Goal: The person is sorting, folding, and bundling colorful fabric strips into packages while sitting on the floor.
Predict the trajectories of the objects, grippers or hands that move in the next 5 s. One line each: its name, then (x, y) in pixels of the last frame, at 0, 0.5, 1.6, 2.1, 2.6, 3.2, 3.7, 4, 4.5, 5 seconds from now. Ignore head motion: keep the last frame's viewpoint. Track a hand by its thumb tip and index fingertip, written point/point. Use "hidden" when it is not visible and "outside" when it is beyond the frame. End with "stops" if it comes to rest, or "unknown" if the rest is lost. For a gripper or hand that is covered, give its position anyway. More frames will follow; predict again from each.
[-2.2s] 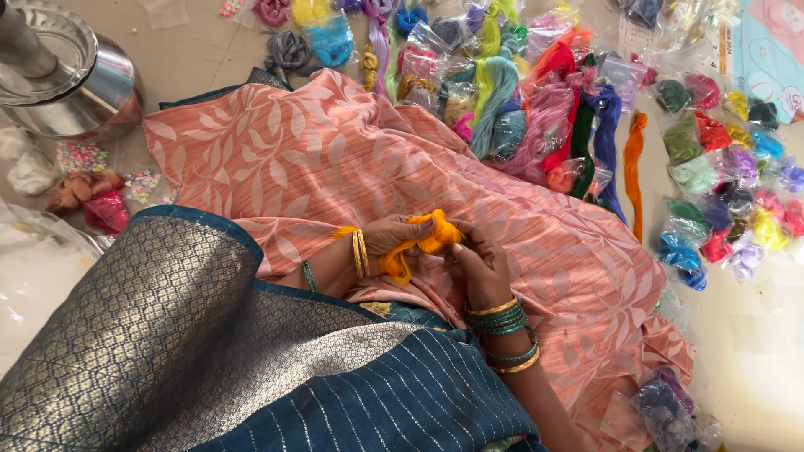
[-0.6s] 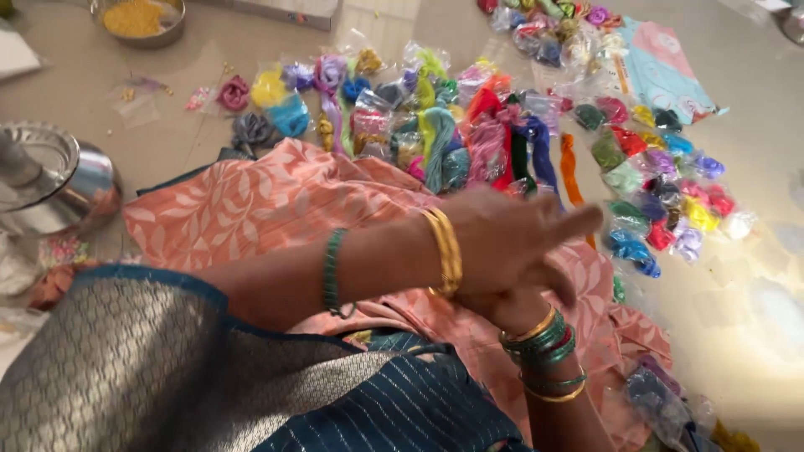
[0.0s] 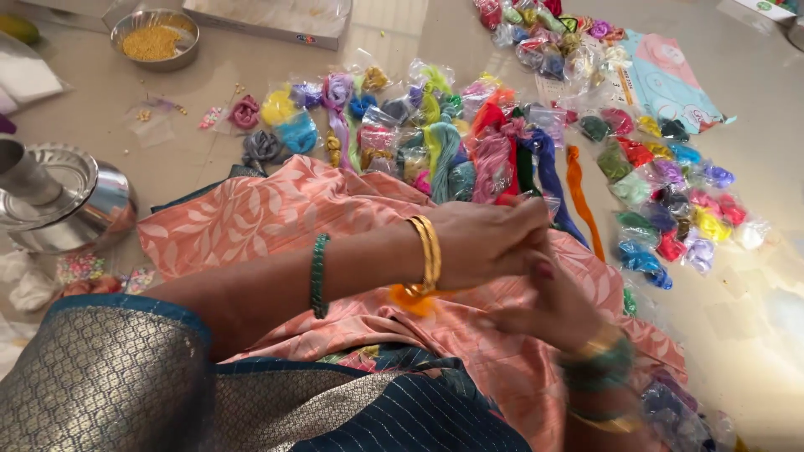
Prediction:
yellow-orange thread skein: (415, 299) (451, 271) (400, 284) (402, 300) (403, 298) (410, 294) (407, 296) (410, 298) (412, 302) (412, 288)
left hand: (541, 268)/(529, 232) (417, 286)/(419, 268) (418, 309)/(421, 310) (409, 316)/(420, 320) (416, 318)/(409, 268) (416, 305)/(411, 278) (404, 288)/(415, 281) (403, 289)/(416, 281) (404, 290)/(423, 289) (401, 284)/(414, 274)
right hand: (483, 317)/(484, 249) (526, 284)/(518, 266) (416, 276)/(409, 250) (414, 328)/(406, 298) (414, 317)/(401, 282) (431, 307)/(424, 289) (425, 296)/(423, 283) (430, 292)/(425, 279) (425, 291)/(421, 278) (421, 297)/(425, 271)

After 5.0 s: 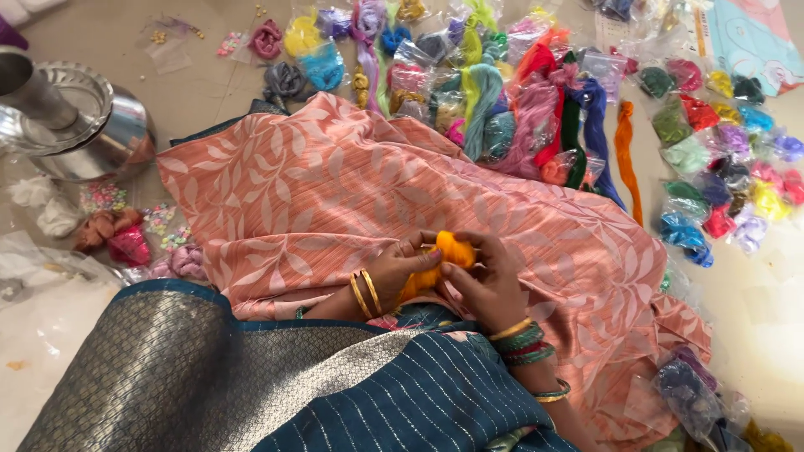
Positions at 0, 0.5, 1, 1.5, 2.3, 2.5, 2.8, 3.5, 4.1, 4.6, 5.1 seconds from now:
yellow-orange thread skein: (446, 256) (467, 252) (477, 209) (488, 212) (414, 224) (415, 226) (417, 225) (420, 223) (417, 225) stops
navy blue thread bundle: (676, 380) (676, 380) (676, 380) (676, 380) (676, 380) (676, 380) (676, 380) (682, 366) (687, 362) (684, 376) (691, 381)
left hand: (434, 251)/(448, 241) (442, 259)/(453, 254) (449, 206)/(463, 211) (483, 258)/(484, 236) (429, 216)/(427, 214) stops
right hand: (455, 267)/(462, 240) (494, 248)/(490, 233) (467, 242)/(479, 221) (494, 219)/(513, 203) (718, 433)/outside (707, 447)/(716, 451) (714, 428)/(719, 421) (707, 400)/(716, 395) (670, 363)/(679, 374) (705, 388)/(724, 391) (709, 378)/(714, 375)

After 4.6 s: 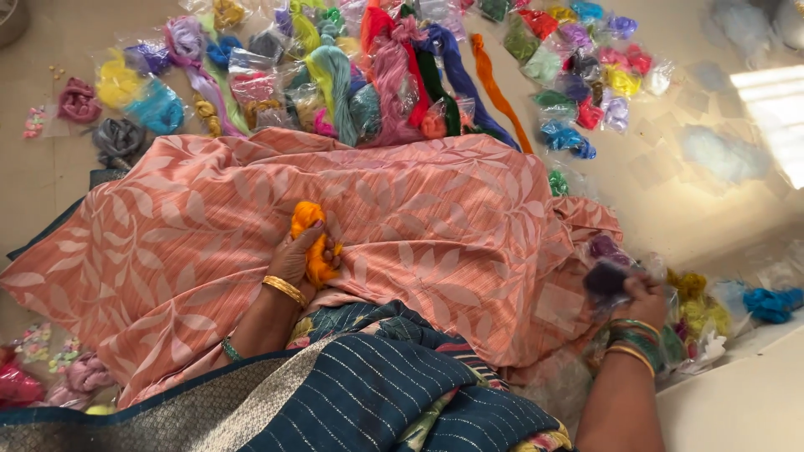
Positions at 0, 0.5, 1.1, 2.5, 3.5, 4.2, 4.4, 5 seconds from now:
yellow-orange thread skein: (313, 240) (315, 244) (317, 243) (390, 205) (395, 267) (390, 257) (388, 254) (384, 251)
small clear plastic bag: (611, 280) (613, 280) (616, 268) (356, 239) (354, 219) (339, 239) (339, 241) (380, 240)
navy blue thread bundle: (605, 280) (608, 284) (558, 315) stops
left hand: (320, 224)/(321, 222) (320, 226)/(321, 225) (322, 226)/(323, 226) (360, 241)/(377, 219) (362, 246)/(363, 239) (371, 249)/(366, 245) (372, 248)/(368, 249) (375, 253)/(375, 258)
right hand: (634, 280)/(649, 276) (634, 270)/(637, 266) (653, 268)/(639, 256) (392, 189)/(387, 169) (390, 287)/(390, 254) (390, 265)/(385, 236) stops

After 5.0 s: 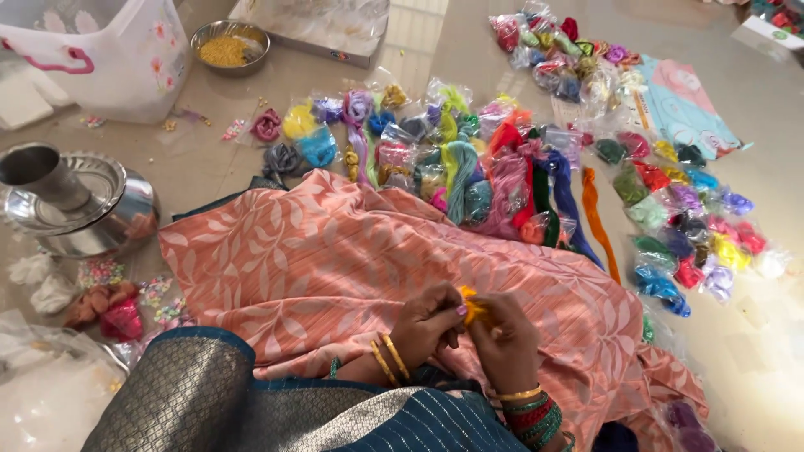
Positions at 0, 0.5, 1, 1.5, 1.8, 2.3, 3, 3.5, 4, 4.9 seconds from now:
yellow-orange thread skein: (471, 309) (482, 294) (454, 307) (448, 321) (449, 321) (445, 306) (456, 324) (472, 281) (370, 137) (342, 155)
small clear plastic bag: (457, 299) (465, 288) (446, 303) (466, 322) (452, 321) (447, 303) (452, 319) (468, 276) (370, 134) (342, 153)
left hand: (462, 308)/(461, 312) (468, 298)/(463, 295) (447, 297)/(442, 295) (457, 352)/(464, 290) (457, 339)/(465, 306) (440, 302)/(453, 289) (454, 315)/(465, 308) (477, 294)/(480, 274) (377, 152)/(375, 146) (341, 152)/(333, 160)
right hand: (475, 319)/(477, 297) (487, 314)/(477, 297) (450, 335)/(449, 311) (469, 346)/(454, 333) (472, 336)/(461, 317) (477, 299)/(471, 282) (478, 331)/(481, 298) (494, 281)/(492, 278) (447, 289)/(444, 279) (442, 286)/(440, 278)

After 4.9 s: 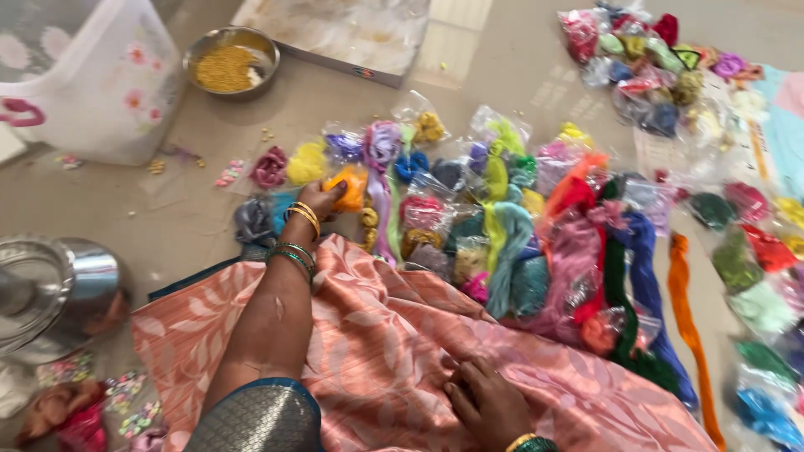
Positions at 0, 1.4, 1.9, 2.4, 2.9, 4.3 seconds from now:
pale teal thread skein: (509, 254) (510, 249) (534, 252) (537, 270) (526, 288) outside
left hand: (346, 183)/(339, 190) (366, 337)/(352, 311) (361, 318)/(346, 304) (357, 320)/(343, 307) (361, 318)/(347, 308) outside/(451, 423)
right hand: (448, 388)/(448, 372) (517, 228)/(533, 217) (563, 233)/(552, 227) (564, 249)/(571, 246) (526, 210)/(536, 191) outside/(545, 409)

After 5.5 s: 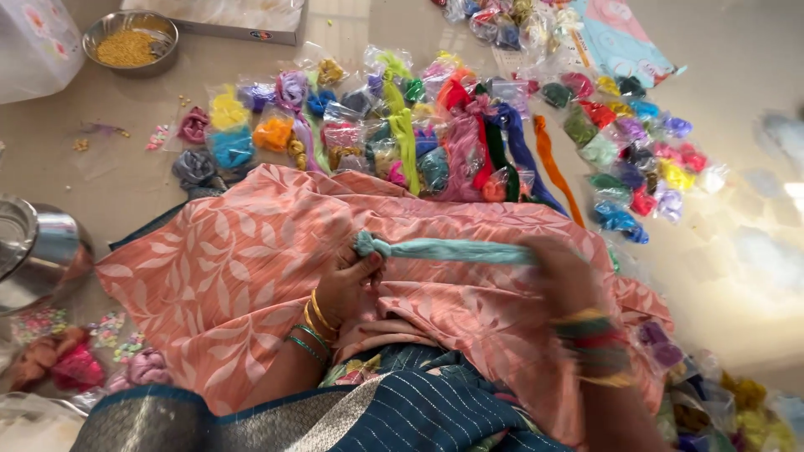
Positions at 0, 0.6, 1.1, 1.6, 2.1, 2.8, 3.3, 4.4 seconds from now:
pale teal thread skein: (446, 250) (496, 280) (479, 276) (490, 273) (483, 271) (489, 258) (518, 272) (502, 271)
left hand: (380, 256)/(383, 250) (393, 268)/(399, 251) (381, 262)/(385, 255) (375, 252)/(379, 245) (378, 250)/(379, 243) (386, 251)/(388, 246) (397, 255)/(403, 240) (382, 254)/(384, 236)
right hand: (512, 278)/(520, 242) (433, 275)/(433, 232) (611, 304)/(599, 283) (427, 274)/(415, 255) (660, 298)/(646, 282) (600, 269)/(589, 249) (454, 271)/(456, 237) (446, 274)/(436, 260)

